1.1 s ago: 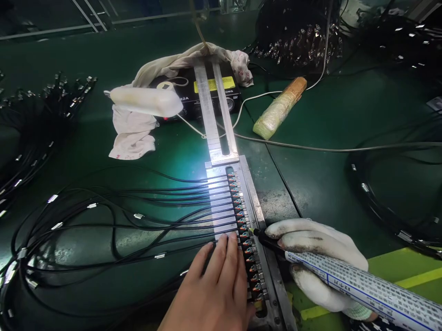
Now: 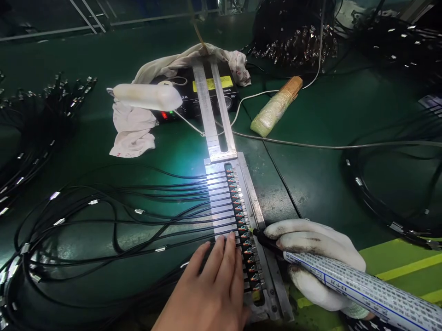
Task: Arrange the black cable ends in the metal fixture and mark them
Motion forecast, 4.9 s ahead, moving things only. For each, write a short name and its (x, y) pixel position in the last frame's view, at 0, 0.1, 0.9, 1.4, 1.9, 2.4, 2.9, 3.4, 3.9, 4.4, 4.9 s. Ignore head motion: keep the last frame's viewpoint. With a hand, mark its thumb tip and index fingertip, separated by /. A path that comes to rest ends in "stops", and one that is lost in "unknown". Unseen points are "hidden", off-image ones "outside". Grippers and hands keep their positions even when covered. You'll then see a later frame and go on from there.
blue-and-white patterned marker pen: (345, 279) (346, 279) (344, 279) (342, 275) (363, 296) (352, 292) (355, 297) (354, 295) (353, 292) (371, 319) (362, 320)
left hand: (254, 295)/(243, 252) (254, 295)/(243, 252) (250, 291)/(243, 254) (249, 288)/(243, 252) (253, 302)/(245, 259) (263, 309)/(247, 261) (254, 299)/(248, 260) (254, 298)/(248, 260) (252, 300)/(247, 261) (250, 304)/(248, 269) (254, 307)/(249, 271)
right hand: (289, 268)/(281, 250) (289, 269)/(282, 250) (293, 265)/(282, 251) (290, 265)/(282, 249) (316, 279)/(302, 260) (295, 279)/(286, 260) (301, 280)/(289, 265) (299, 278)/(287, 263) (298, 279)/(288, 262) (313, 295)/(304, 278) (301, 296)/(291, 279)

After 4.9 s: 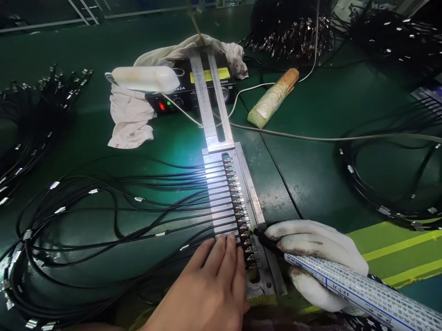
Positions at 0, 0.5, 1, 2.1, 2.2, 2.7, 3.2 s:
blue-and-white patterned marker pen: (344, 280) (347, 284) (346, 284) (342, 277) (349, 284) (351, 297) (354, 298)
left hand: (249, 281)/(245, 251) (254, 289)/(245, 252) (252, 285)/(244, 252) (250, 284)/(246, 252) (248, 284)/(245, 253) (251, 294)/(248, 259) (255, 301)/(248, 261)
right hand: (291, 267)/(282, 251) (292, 267)/(283, 254) (297, 267)/(285, 256) (294, 262)/(286, 248) (299, 269)/(290, 253) (297, 279)/(288, 263) (300, 279)/(290, 265)

